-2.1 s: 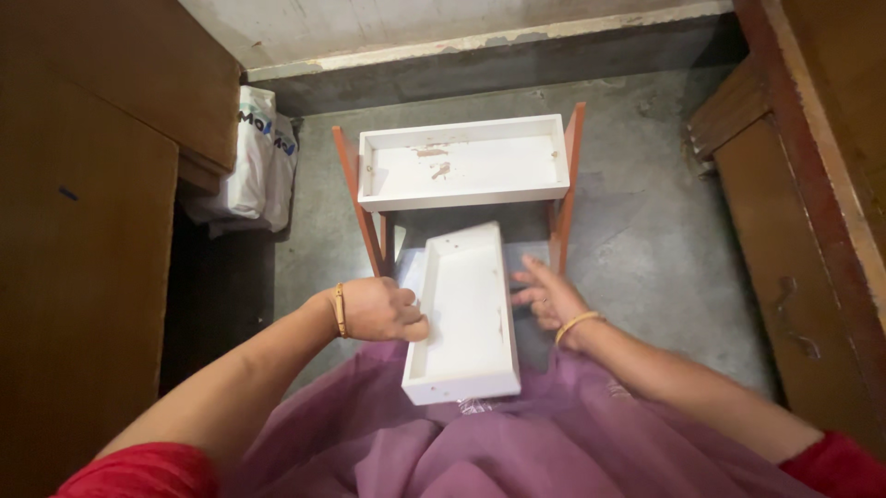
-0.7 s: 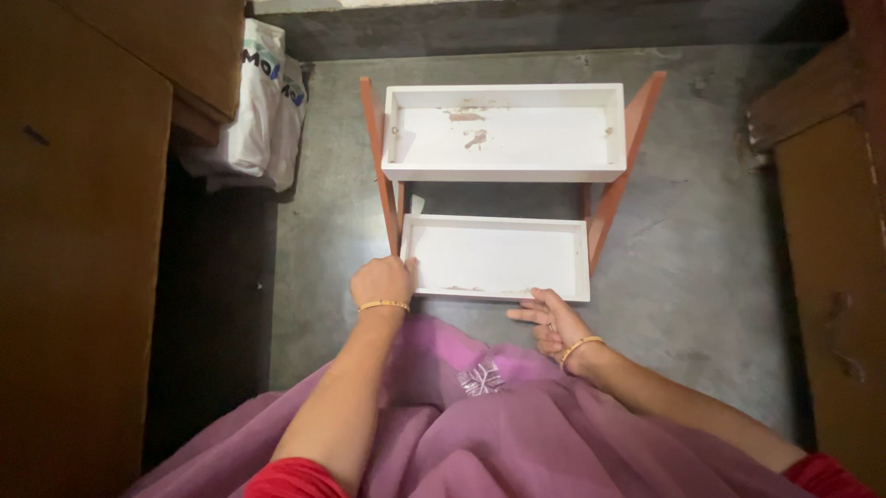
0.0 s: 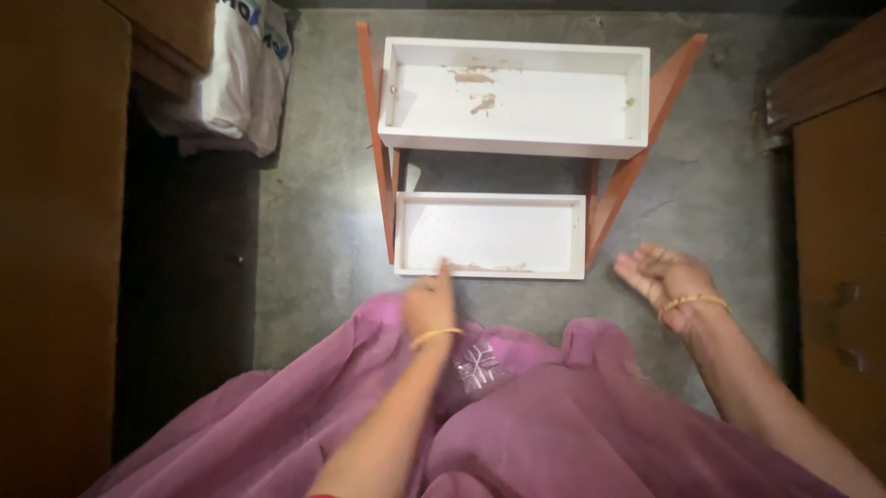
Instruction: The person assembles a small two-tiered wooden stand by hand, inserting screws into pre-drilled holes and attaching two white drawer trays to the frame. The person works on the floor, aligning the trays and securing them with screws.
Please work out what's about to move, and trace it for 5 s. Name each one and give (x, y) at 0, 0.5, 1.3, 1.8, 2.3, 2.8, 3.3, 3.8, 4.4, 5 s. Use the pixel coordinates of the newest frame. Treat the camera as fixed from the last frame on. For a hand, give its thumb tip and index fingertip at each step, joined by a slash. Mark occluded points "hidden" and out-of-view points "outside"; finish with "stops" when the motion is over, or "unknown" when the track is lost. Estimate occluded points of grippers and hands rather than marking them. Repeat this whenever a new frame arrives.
metal screw: hidden (623, 217) (615, 226) (613, 227) (608, 225) (602, 222) stops
small metal nut: hidden hidden hidden hidden hidden hidden hidden (571, 266) (580, 264) (586, 228)
left hand: (444, 261)/(444, 294) (519, 266)/(532, 278) (524, 263)/(537, 284) (525, 275)/(537, 295) (521, 272)/(530, 291) (519, 238)/(550, 246) (551, 238)/(569, 237) (564, 264)/(574, 268) (573, 262)/(582, 266) (582, 228)/(585, 228)
right hand: (645, 263)/(637, 249) (628, 221)/(632, 207) (620, 221)/(629, 215) (618, 221)/(626, 217) (599, 240)/(621, 215) (588, 257)/(593, 246) (565, 265)/(566, 256) (580, 269)/(577, 265) (591, 265)/(595, 258) (595, 246)/(622, 229)

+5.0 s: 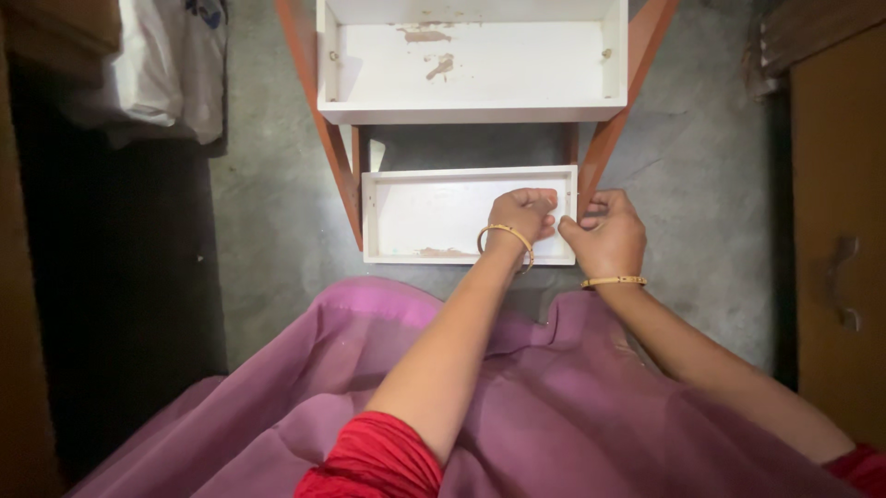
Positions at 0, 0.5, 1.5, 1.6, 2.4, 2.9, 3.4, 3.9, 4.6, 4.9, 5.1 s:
metal screw: hidden hidden hidden hidden hidden hidden hidden hidden (322, 122) (324, 119) (383, 146)
left hand: (551, 201)/(555, 201) (566, 200)/(566, 192) (560, 205)/(561, 186) (558, 205)/(565, 189) (556, 205)/(564, 195) (564, 194)/(559, 190) (564, 190)/(561, 198) (470, 212)/(459, 196) (315, 125)/(314, 120) (302, 119)/(303, 118) (282, 156)/(281, 153)
right hand: (563, 220)/(592, 199) (572, 219)/(590, 203) (571, 218)/(590, 202) (570, 216)/(589, 202) (571, 218)/(588, 201) (569, 217)/(587, 201) (571, 218)/(588, 201) (570, 213)/(594, 192) (478, 245)/(480, 237) (472, 247)/(471, 234) (472, 247)/(469, 234)

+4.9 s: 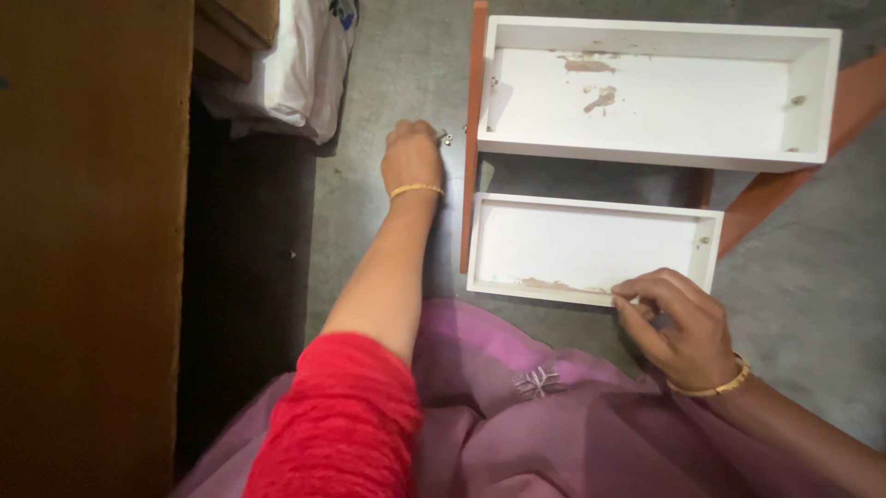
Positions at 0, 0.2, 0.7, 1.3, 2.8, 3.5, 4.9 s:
white wooden tray with chipped edge: (592, 250) (592, 250) (592, 250) (577, 261) (570, 262) (581, 263) (570, 256)
metal screw: (443, 134) (504, 172) (702, 295) (691, 263) (693, 271) (677, 254) (677, 254)
left hand: (424, 133)/(425, 132) (422, 175)/(419, 171) (721, 319)/(716, 294) (725, 327)/(701, 262) (666, 330)/(666, 322) (677, 325)/(684, 309) (385, 160)/(382, 158)
right hand: (620, 303)/(623, 290) (618, 303)/(616, 288) (746, 297)/(739, 284) (727, 258)/(720, 251) (714, 268)/(711, 263) (737, 279)/(743, 260) (612, 291)/(609, 280)

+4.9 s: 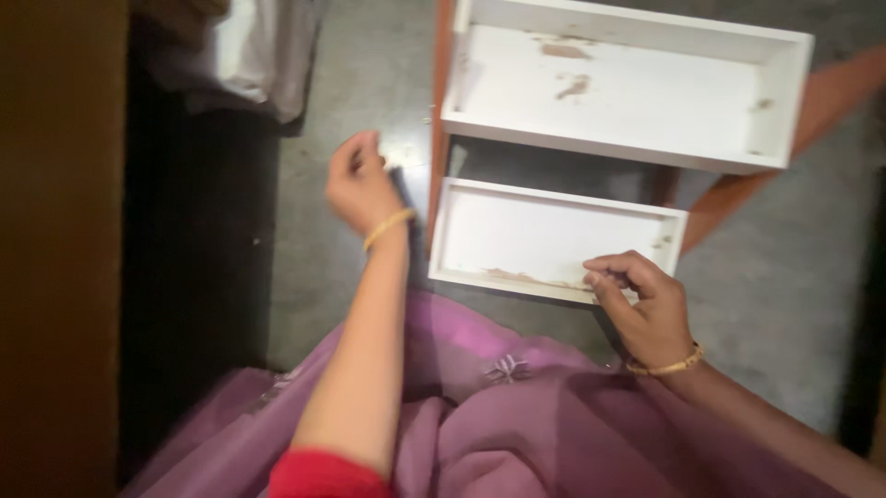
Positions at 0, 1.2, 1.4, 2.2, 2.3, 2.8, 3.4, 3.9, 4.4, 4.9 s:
left hand: (374, 137)/(370, 135) (655, 251)/(655, 252) (660, 252)/(660, 246) (664, 260)/(663, 253) (661, 263)/(661, 255) (663, 261)/(668, 250) (663, 268)/(676, 247) (665, 268)/(683, 252) (667, 272)/(681, 259) (671, 268)/(677, 256)
right hand: (595, 280)/(593, 269) (669, 278)/(685, 261) (671, 278)/(688, 261) stops

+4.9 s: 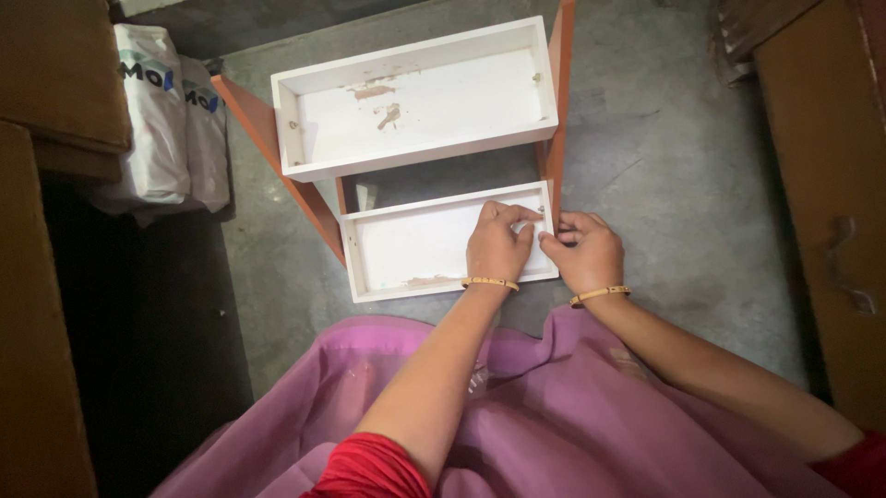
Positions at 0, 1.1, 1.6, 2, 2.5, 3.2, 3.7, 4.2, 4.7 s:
white wooden tray with chipped edge: (450, 243) (489, 210) stops
orange wooden stand frame with white top tray: (419, 116) (456, 101) (433, 101) stops
bunch of small screws and nuts: hidden (313, 190) (313, 190) (310, 193) (299, 174) (313, 206) (316, 266) (148, 309) hidden
left hand: (531, 227)/(534, 215) (425, 238)/(421, 222) (326, 202)/(309, 177) (327, 194)/(323, 194) (315, 175)/(315, 172) (327, 199)/(325, 200) (349, 235)/(350, 223) (236, 247)/(216, 202) (321, 233)/(321, 226)
right hand: (544, 235)/(557, 217) (584, 190)/(596, 178) (547, 217)/(554, 209) (518, 227)/(521, 220) (505, 239)/(502, 229) (476, 255)/(472, 244) (368, 205)/(385, 214) (323, 151)/(328, 146) (425, 228)/(426, 221)

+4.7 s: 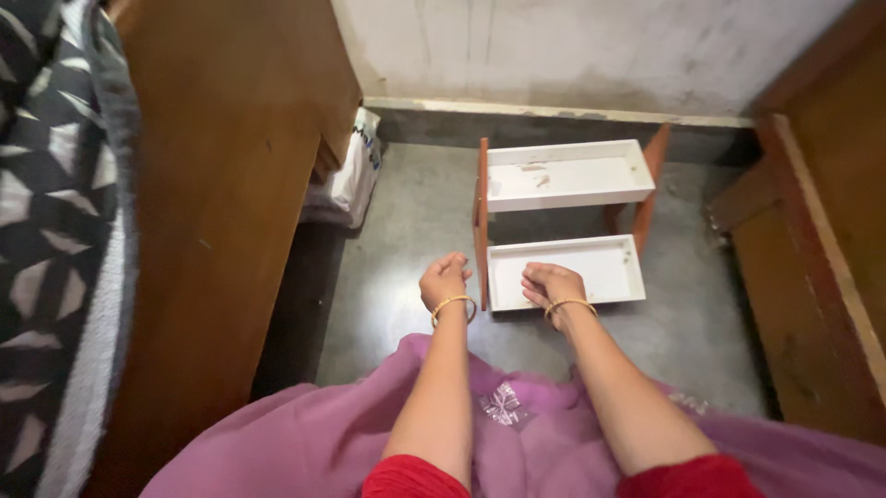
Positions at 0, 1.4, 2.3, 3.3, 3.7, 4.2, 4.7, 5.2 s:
left hand: (461, 256)/(458, 253) (475, 273)/(473, 272) (481, 276)/(478, 270) (478, 272)/(472, 263) (484, 275)/(476, 260) (477, 270)/(466, 262) (489, 279)/(479, 266) (491, 280)/(482, 267)
right hand: (530, 273)/(528, 270) (504, 303)/(502, 300) (493, 305)/(505, 306) (494, 304)/(501, 305) (499, 301)/(501, 304) (515, 279)/(510, 280) (505, 274)/(499, 270) (500, 276)/(497, 272)

